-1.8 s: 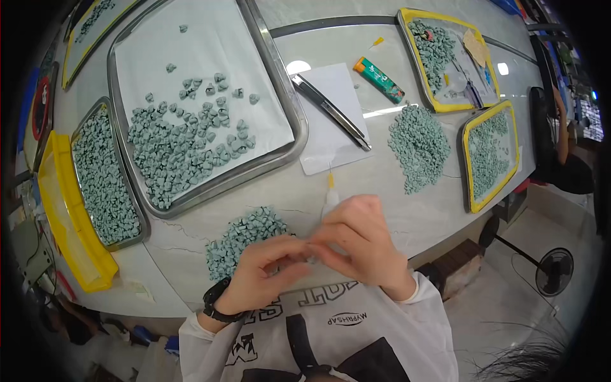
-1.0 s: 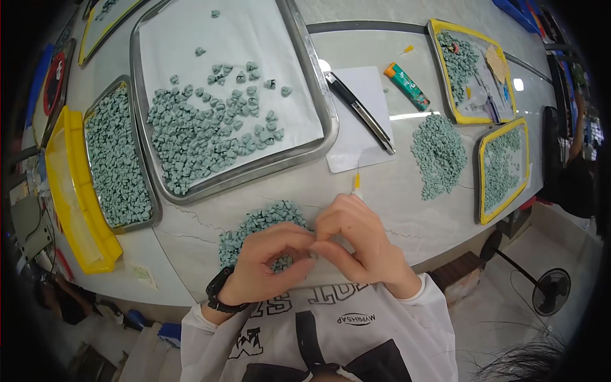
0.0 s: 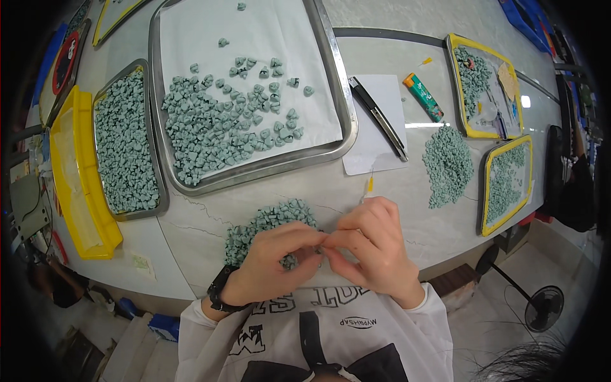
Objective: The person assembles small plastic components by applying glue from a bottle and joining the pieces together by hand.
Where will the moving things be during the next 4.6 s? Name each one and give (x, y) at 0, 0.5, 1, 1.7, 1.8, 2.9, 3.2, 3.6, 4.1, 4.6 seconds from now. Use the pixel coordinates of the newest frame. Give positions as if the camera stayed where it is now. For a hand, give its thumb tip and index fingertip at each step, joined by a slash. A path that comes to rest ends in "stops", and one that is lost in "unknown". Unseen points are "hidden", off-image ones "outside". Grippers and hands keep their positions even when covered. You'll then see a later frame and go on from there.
white glue bottle with yellow nozzle: (368, 195) (368, 195) (368, 195) (368, 195) (368, 195) (362, 222) (396, 261) (387, 282) (379, 282) (378, 283)
small green plastic piece: (319, 249) (315, 233) (317, 235) (316, 234) (314, 233) hidden hidden hidden hidden hidden
left hand: (312, 257)/(325, 239) (308, 244)/(314, 218) (311, 246)/(317, 226) (307, 244)/(314, 223) (307, 244)/(315, 224) (299, 215)/(309, 203) (310, 232)/(326, 219) (312, 245)/(322, 222) stops
right hand: (332, 249)/(334, 240) (336, 240)/(339, 234) (325, 235)/(326, 231) (330, 240)/(331, 231) (330, 238)/(329, 231) (359, 246)/(362, 198) (349, 265)/(373, 235) (381, 317)/(354, 252) (364, 292)/(339, 255) (358, 298)/(339, 254)

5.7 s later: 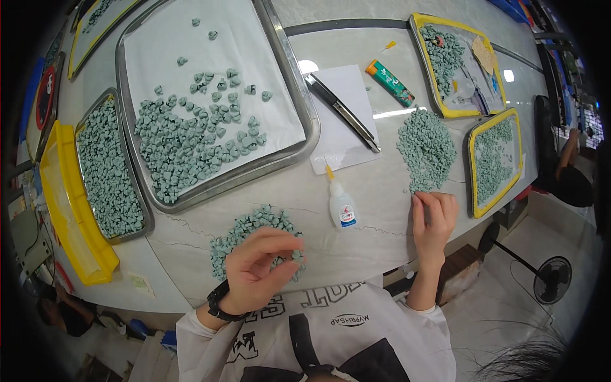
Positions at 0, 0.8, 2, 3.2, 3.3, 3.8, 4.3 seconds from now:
white glue bottle with yellow nozzle: (341, 204) (341, 204) (341, 204) (341, 204) (341, 204) (347, 250) (354, 244)
small green plastic piece: (297, 255) (306, 264) (302, 250) hidden hidden hidden hidden
left hand: (292, 268)/(297, 242) (298, 273)/(303, 240) (291, 257)/(296, 243) (242, 211)/(208, 169) (262, 218)/(268, 204) (271, 219)/(279, 209) (284, 228)/(295, 210)
right hand: (417, 199)/(420, 195) (317, 247)/(315, 244) (307, 253)/(310, 249) (348, 230)/(364, 189) (349, 232)/(362, 181) (315, 257)/(326, 225) (319, 244)/(337, 213)

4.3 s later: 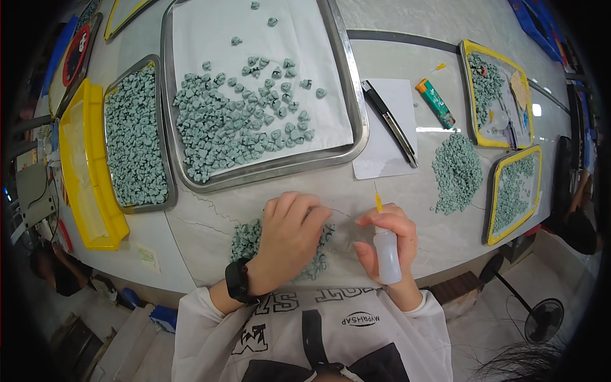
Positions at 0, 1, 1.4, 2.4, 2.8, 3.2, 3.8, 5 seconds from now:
white glue bottle with yellow nozzle: (387, 250) (388, 291) (381, 287) (379, 284) (375, 226) (374, 199) stops
small green plastic piece: hidden (324, 241) (326, 239) (325, 240) (314, 236) (330, 253) hidden (330, 246)
left hand: (314, 225)/(330, 209) (318, 252)/(323, 233) (318, 251)/(326, 228) (317, 249)/(324, 228) (309, 246)/(315, 224) (321, 264)/(330, 244) (330, 273)/(350, 244) (317, 253)/(327, 235)
right hand: (350, 245)/(374, 218) (345, 294)/(364, 260) (370, 324)/(350, 257) (366, 296)/(351, 254) (378, 220)/(374, 198) (434, 212)/(439, 205) (339, 258)/(346, 250) (334, 245)/(342, 241)

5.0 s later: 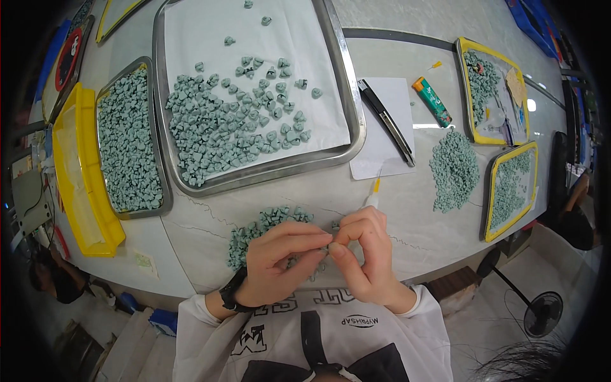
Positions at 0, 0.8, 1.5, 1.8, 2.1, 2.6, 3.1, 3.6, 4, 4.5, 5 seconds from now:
white glue bottle with yellow nozzle: (371, 202) (371, 202) (371, 202) (371, 202) (371, 202) (411, 262) (410, 270) (384, 296) (376, 289) (377, 287) (363, 219)
small green plastic piece: (335, 226) (335, 226) (335, 226) (335, 226) (335, 226) (331, 231) (327, 236) (323, 241) (322, 240) (321, 240) (313, 234)
left hand: (315, 255)/(325, 238) (310, 246)/(322, 236) (314, 244)/(326, 229) (274, 191)/(268, 158) (281, 195)/(283, 168) (329, 241)/(342, 227) (324, 246)/(341, 231) (314, 250)/(325, 229) (315, 251)/(324, 230) (316, 252)/(323, 229) (308, 247)/(316, 226)
right hand: (332, 247)/(340, 243) (333, 247)/(335, 238) (336, 245)/(337, 236) (378, 227)/(387, 200) (363, 254)/(373, 202) (369, 260)/(400, 235) (374, 293)/(390, 237) (371, 329)/(350, 267) (362, 308)/(343, 262) (360, 300)/(344, 257) (379, 225)/(370, 202)

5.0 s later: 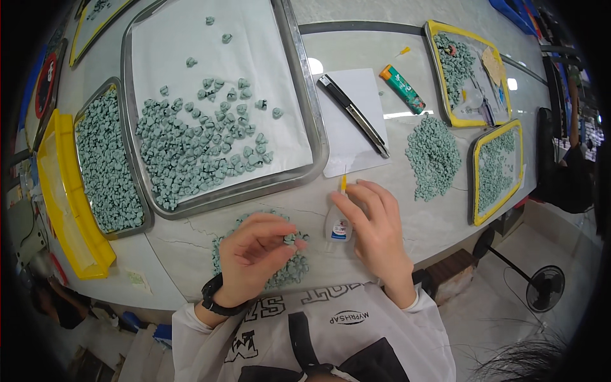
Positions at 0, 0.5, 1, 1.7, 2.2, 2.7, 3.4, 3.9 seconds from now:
small green plastic piece: (290, 239) (293, 239) (314, 251) (316, 252) (314, 251) hidden hidden (312, 254)
left hand: (287, 251)/(292, 230) (288, 250)/(292, 226) (301, 260)/(312, 239) (303, 257)/(317, 245) (304, 256)/(315, 243) (306, 258)/(315, 247) (301, 255)/(313, 247) (303, 263)/(311, 244)
right hand: (359, 222)/(346, 200) (422, 205)/(427, 203) (332, 257)/(336, 251) (324, 257)/(328, 249) (324, 256)/(326, 249) (324, 257)/(324, 249) (322, 255)/(321, 247) (326, 259)/(322, 252)

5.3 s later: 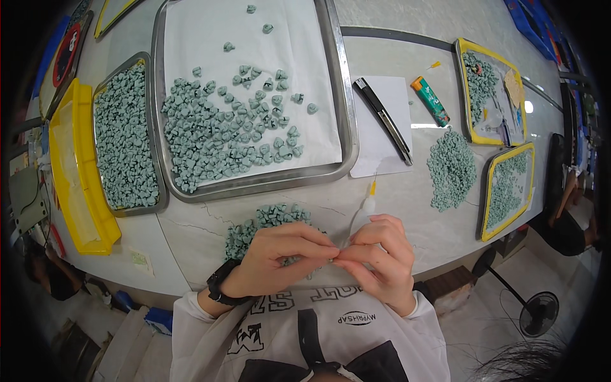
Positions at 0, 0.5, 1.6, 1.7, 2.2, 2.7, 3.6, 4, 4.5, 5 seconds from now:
white glue bottle with yellow nozzle: (364, 213) (364, 213) (364, 213) (364, 213) (364, 213) (364, 213) (357, 268) (368, 275) (386, 292) (380, 292)
left hand: (317, 259)/(334, 251) (319, 259)/(334, 249) (317, 257)/(330, 244) (317, 257)/(330, 245) (320, 257)/(332, 248) (307, 237)/(314, 222) (312, 243)/(323, 228) (314, 254)/(320, 233) (313, 254)/(326, 233) (315, 254)/(327, 231)
right hand: (338, 261)/(345, 251) (340, 262)/(342, 256) (340, 258)/(341, 248) (340, 258)/(342, 247) (342, 256)/(343, 248) (341, 252)/(345, 235) (321, 264)/(344, 250) (328, 268)/(342, 252) (359, 322)/(362, 258) (368, 308)/(347, 263)

